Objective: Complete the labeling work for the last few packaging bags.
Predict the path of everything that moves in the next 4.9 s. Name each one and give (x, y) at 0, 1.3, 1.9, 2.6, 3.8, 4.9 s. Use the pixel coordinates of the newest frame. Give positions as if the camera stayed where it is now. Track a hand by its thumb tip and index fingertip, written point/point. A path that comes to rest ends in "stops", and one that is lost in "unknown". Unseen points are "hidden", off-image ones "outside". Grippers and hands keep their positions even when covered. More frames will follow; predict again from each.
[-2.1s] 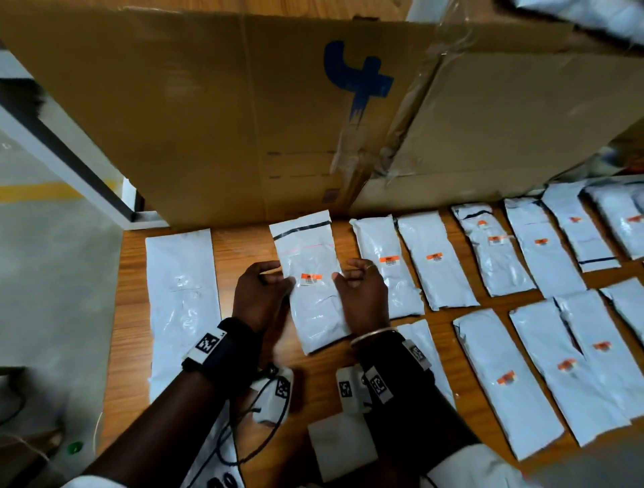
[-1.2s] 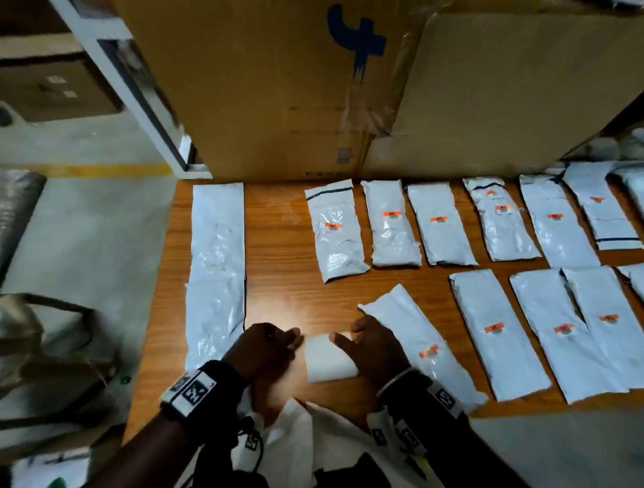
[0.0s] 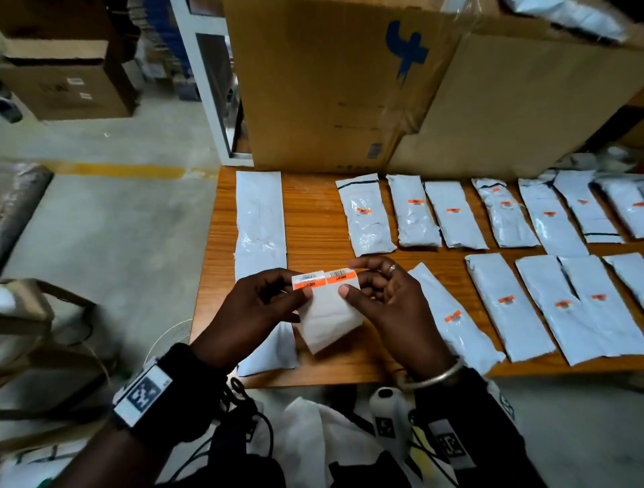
white label backing sheet: (328, 311) (315, 271) (310, 282) (309, 285) (323, 280) (326, 284)
orange barcode sticker: (341, 276) (331, 243) (328, 247) (326, 253) (332, 247) (354, 242)
orange barcode sticker: (309, 281) (310, 233) (312, 241) (310, 246) (310, 248) (316, 251)
left hand: (307, 293)/(311, 289) (318, 248)/(309, 235) (319, 254)/(310, 240) (318, 256)/(310, 244) (325, 263)/(327, 251) (330, 265)/(332, 260)
right hand: (343, 290)/(352, 265) (335, 246)/(333, 241) (331, 251)/(329, 247) (328, 254)/(326, 255) (339, 251)/(345, 244) (363, 243)/(364, 238)

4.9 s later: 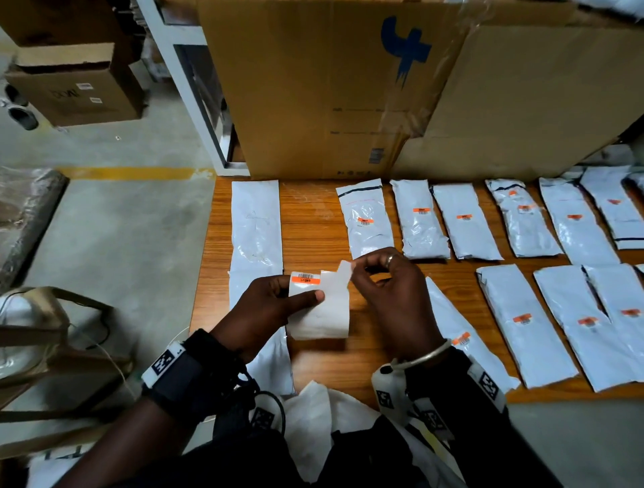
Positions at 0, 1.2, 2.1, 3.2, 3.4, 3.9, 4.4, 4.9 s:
white label backing sheet: (319, 309) (324, 367) stops
flat white packaging bag: (257, 225) (257, 225) (257, 225) (257, 225) (257, 225) (257, 225) (252, 225) (281, 219)
orange barcode sticker: (344, 270) (274, 282) (248, 250) (253, 221) (253, 224) (254, 229) (253, 231) (286, 223)
left hand: (319, 295)/(322, 287) (264, 283)/(270, 289) (242, 251)/(239, 255) (247, 221)/(245, 220) (247, 226)/(247, 226) (248, 225)/(245, 229) (245, 227)/(228, 227) (269, 231)/(265, 224)
right hand: (355, 270)/(355, 267) (281, 285)/(281, 286) (256, 245)/(257, 249) (258, 219)/(262, 223) (255, 222)/(264, 223) (259, 225)/(267, 229) (265, 226)/(276, 219) (299, 225)/(308, 216)

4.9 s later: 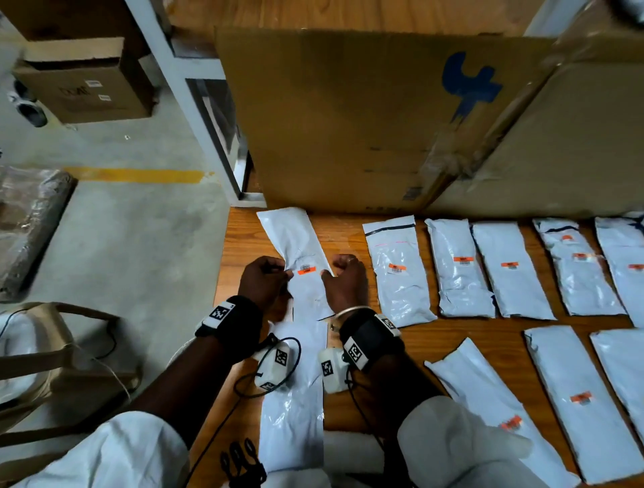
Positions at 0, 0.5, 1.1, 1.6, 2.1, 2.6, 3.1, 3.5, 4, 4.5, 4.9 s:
white label backing sheet: (352, 452) (352, 452) (352, 452) (383, 472) (426, 440) (495, 436) (466, 439) (460, 444) (442, 450) (435, 465) (435, 469)
flat white packaging bag: (302, 265) (347, 280) stops
glossy white packaging bag: (294, 394) (294, 394) (297, 395) (320, 408) (359, 430) outside stops
orange barcode sticker: (307, 270) (347, 283) stops
orange barcode sticker: hidden hidden hidden hidden (413, 415) (461, 408) (451, 392) (448, 394) (434, 394) (435, 405) (435, 408)
left hand: (288, 279)/(284, 271) (327, 282)/(323, 275) (285, 366)/(260, 396) (308, 409)/(287, 406) (358, 392)/(335, 389) (458, 436)/(442, 416) (436, 406)/(435, 395) (434, 404)/(425, 380) (431, 424)/(411, 399) (434, 425)/(404, 404) (433, 424)/(402, 405)
right hand: (321, 271)/(332, 260) (368, 289)/(367, 275) (356, 405)/(383, 396) (387, 432)/(393, 419) (459, 402)/(455, 397) (509, 394)/(505, 389) (477, 399)/(471, 395) (468, 396)/(468, 394) (447, 395)/(442, 391) (445, 404)/(437, 404) (453, 397)/(446, 400)

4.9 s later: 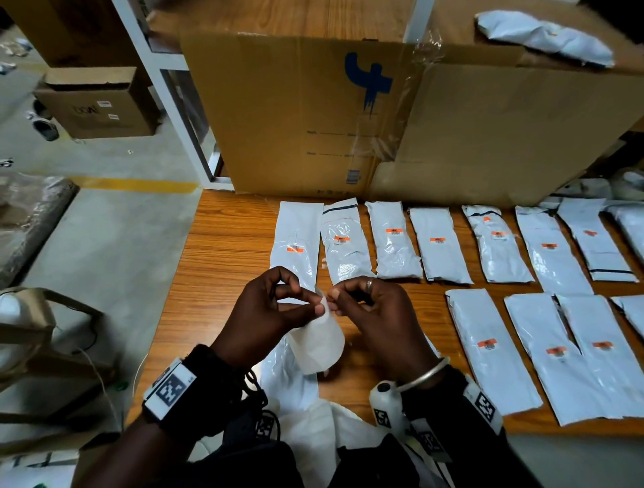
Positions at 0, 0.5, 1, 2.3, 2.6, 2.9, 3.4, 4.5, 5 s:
white label backing sheet: (316, 339) (316, 333) (319, 328) (326, 326) (332, 315) (335, 319) (346, 330) (341, 329) (340, 325)
orange barcode sticker: (323, 299) (325, 292) (330, 295) (334, 295) (329, 284) (333, 282) (334, 290) (327, 295) (331, 288)
left hand: (321, 310)/(296, 294) (321, 310)/(299, 293) (319, 313)/(299, 292) (318, 311)/(298, 292) (310, 299)/(297, 287) (322, 292)/(318, 279) (327, 297)/(328, 291) (322, 305)/(327, 303) (317, 301)/(316, 300)
right hand: (338, 292)/(333, 294) (334, 297)/(331, 295) (344, 292)/(340, 293) (356, 281)/(351, 276) (339, 294)/(342, 293) (345, 290)/(341, 285) (343, 291)/(335, 287) (338, 295)/(330, 296) (353, 291)/(346, 284)

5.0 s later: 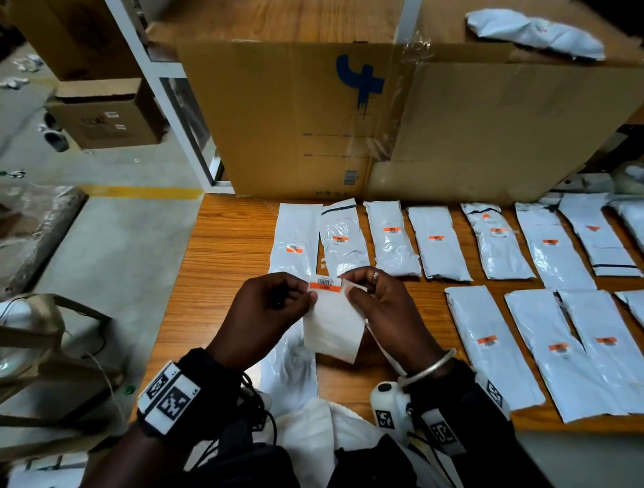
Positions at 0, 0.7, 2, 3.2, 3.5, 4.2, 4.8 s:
white label backing sheet: (334, 321) (325, 332) (294, 319) (307, 366) (324, 348) (362, 355) (362, 355)
orange barcode sticker: (325, 285) (321, 289) (361, 272) (286, 340) (276, 348) (289, 350) (287, 348)
left hand: (312, 297)/(310, 296) (320, 299)/(322, 299) (268, 293)/(266, 284) (273, 339)/(271, 329) (265, 347)/(261, 338) (279, 356)/(275, 345) (284, 353)/(272, 344)
right hand: (347, 288)/(340, 280) (333, 291)/(327, 288) (379, 263)/(372, 264) (311, 335)/(299, 327) (318, 359)/(320, 350) (297, 346)/(303, 347) (300, 349)/(300, 349)

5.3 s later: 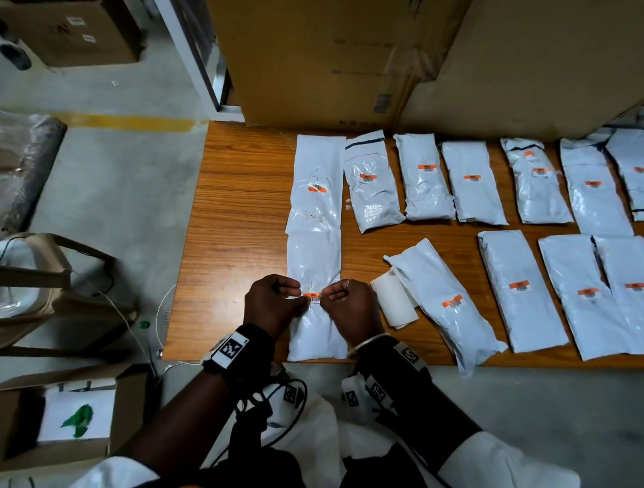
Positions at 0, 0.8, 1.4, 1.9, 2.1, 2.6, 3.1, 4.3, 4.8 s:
white bag with black stripe: (370, 181) (370, 181) (370, 181) (370, 181) (370, 181) (370, 181) (371, 181) (385, 182) (385, 182)
white label backing sheet: (394, 300) (394, 300) (403, 298) (405, 295) (408, 300) (407, 305) (360, 274) (363, 271) (394, 262)
glossy white packaging bag: (315, 296) (313, 299) (317, 297) (317, 297) (317, 297) (317, 297) (317, 297) (350, 299) (397, 301)
wrinkled white packaging bag: (449, 301) (449, 301) (459, 298) (472, 291) (469, 291) (461, 290) (455, 285) (452, 289) (461, 288)
left hand: (310, 303)/(299, 290) (304, 297)/(284, 290) (409, 317)/(385, 272) (418, 315)/(398, 266) (430, 313)/(400, 269) (423, 307)/(392, 285) (372, 275)/(339, 265) (362, 272)/(345, 269) (391, 263)/(379, 260)
right hand: (322, 297)/(323, 297) (322, 304)/(334, 293) (441, 328)/(452, 281) (437, 292)/(458, 271) (441, 286)/(458, 272) (435, 289)/(448, 270) (375, 236)/(379, 208) (434, 299)/(458, 273) (441, 297)/(463, 270)

